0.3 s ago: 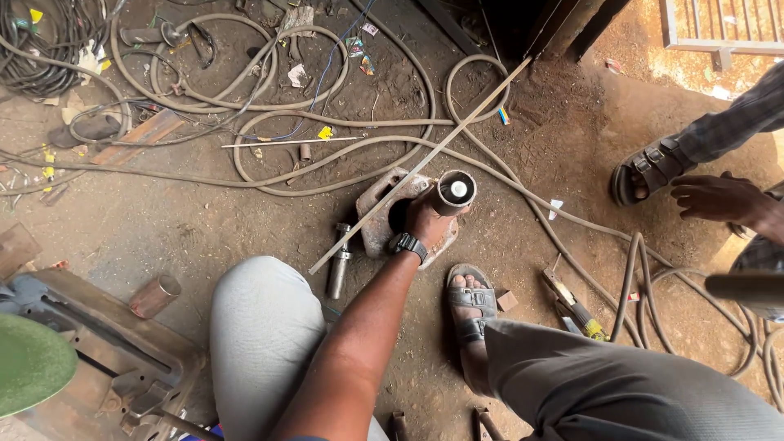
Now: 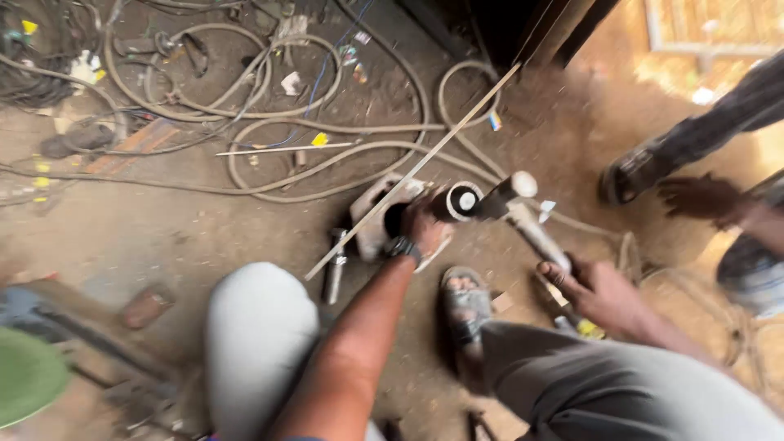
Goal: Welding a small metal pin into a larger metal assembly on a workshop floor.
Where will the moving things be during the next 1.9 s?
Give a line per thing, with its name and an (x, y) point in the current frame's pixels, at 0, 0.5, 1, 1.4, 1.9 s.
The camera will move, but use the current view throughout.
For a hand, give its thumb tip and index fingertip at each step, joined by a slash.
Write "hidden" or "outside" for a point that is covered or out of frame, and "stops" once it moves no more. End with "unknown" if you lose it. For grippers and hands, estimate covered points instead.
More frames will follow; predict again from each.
metal hammer: (517, 213) (730, 246) (637, 175) (515, 197) (720, 253)
right hand: (550, 271)/(566, 287) (570, 265)/(573, 264) (633, 261)/(622, 264) (532, 255)/(541, 254) (660, 252)/(649, 247)

